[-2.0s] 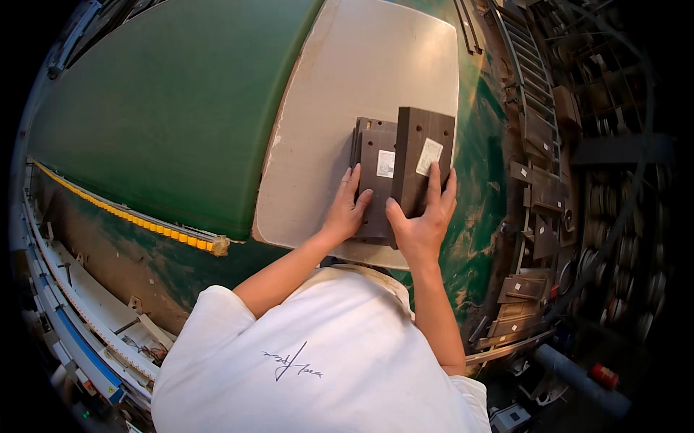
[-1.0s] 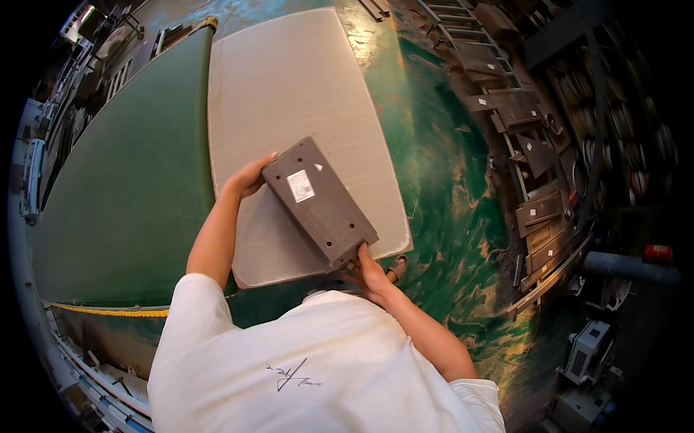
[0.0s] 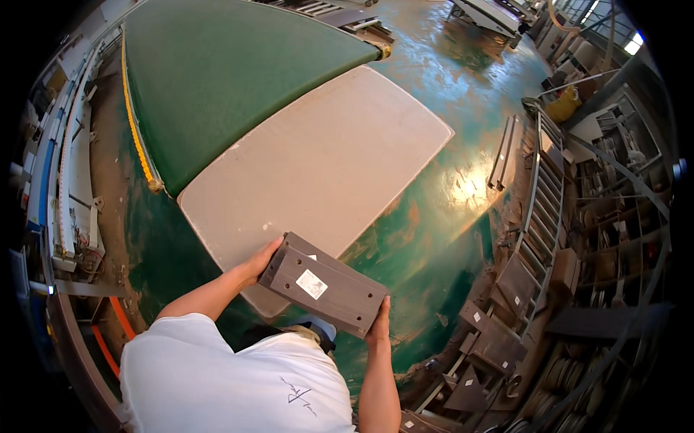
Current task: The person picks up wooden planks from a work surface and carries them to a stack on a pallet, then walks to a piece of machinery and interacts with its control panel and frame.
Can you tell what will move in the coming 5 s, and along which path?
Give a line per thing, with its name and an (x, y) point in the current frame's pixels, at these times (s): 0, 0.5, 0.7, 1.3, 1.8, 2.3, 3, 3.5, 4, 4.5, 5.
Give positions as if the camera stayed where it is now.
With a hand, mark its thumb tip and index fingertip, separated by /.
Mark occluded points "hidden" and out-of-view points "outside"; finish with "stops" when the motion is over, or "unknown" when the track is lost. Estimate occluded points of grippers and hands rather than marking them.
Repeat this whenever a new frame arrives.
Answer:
stack of dark brown wooden planks with white label: (324, 285) (435, 255) (474, 224) (503, 120) (502, 76) (475, 34) (450, 1) outside outside outside outside
left hand: (281, 236)/(295, 247) (408, 203)/(414, 219) (455, 175)/(456, 193) (484, 85)/(488, 101) (491, 52)/(487, 62) (460, 17)/(460, 25) outside outside outside outside outside
right hand: (389, 296)/(370, 290) (494, 257)/(471, 255) (523, 228)/(503, 227) (534, 119)/(521, 124) (525, 76)/(516, 80) (491, 29)/(484, 35) outside/(456, 1) outside outside outside outside

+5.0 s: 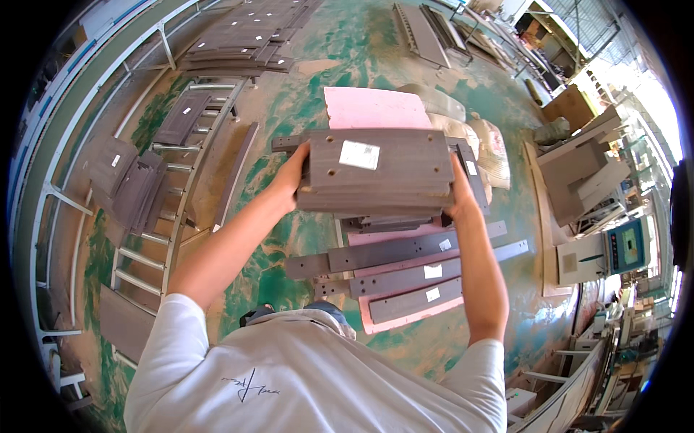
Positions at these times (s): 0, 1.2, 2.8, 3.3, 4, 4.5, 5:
stack of dark brown wooden planks with white label: (376, 168) (396, 133) hidden hidden hidden hidden hidden
left hand: (308, 142)/(326, 151) (263, 229)/(286, 239) outside outside outside unknown
right hand: (451, 149)/(427, 153) (487, 101)/(475, 100) outside outside unknown

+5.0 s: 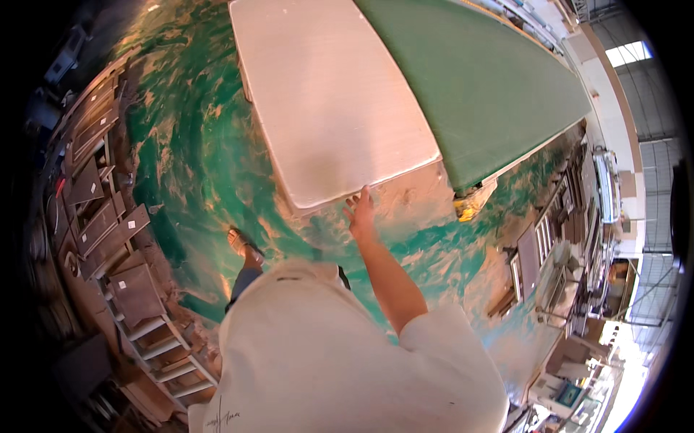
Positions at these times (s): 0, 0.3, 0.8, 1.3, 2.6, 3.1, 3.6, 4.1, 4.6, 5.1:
left hand: (236, 331)/(237, 330) (140, 227)/(143, 226) (155, 136)/(157, 138) (165, 51)/(164, 56) (251, 10)/(256, 11) (252, 14)/(255, 12) (256, 13)/(257, 12) (273, 6)/(273, 6) (312, 22)/(314, 23) (327, 26)/(328, 28)
right hand: (368, 189)/(364, 194) (365, 189)/(361, 206) (356, 143)/(370, 155) (308, 2)/(320, 1) outside/(328, 3) outside/(328, 2) outside/(328, 2) outside/(328, 1) outside/(350, 3) outside/(351, 3)

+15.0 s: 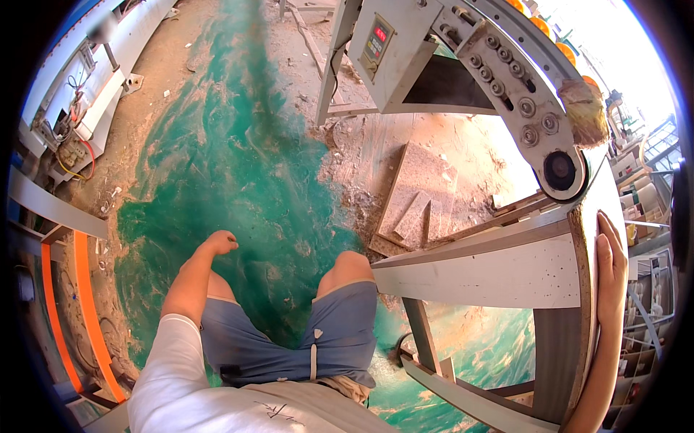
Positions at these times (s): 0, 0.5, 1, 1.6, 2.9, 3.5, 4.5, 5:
left hand: (238, 246)/(234, 241) (239, 246)/(236, 241) (239, 246)/(236, 241) (238, 246)/(235, 241) (252, 231)/(249, 225) (330, 62)/(323, 54) (346, 36)/(345, 31) (345, 38)/(347, 31)
right hand: (603, 235)/(603, 215) (602, 236)/(602, 215) (603, 236)/(603, 215) (604, 235)/(604, 214) (603, 239)/(603, 219) (606, 275)/(609, 264) (600, 336)/(616, 327) (601, 323)/(616, 313)

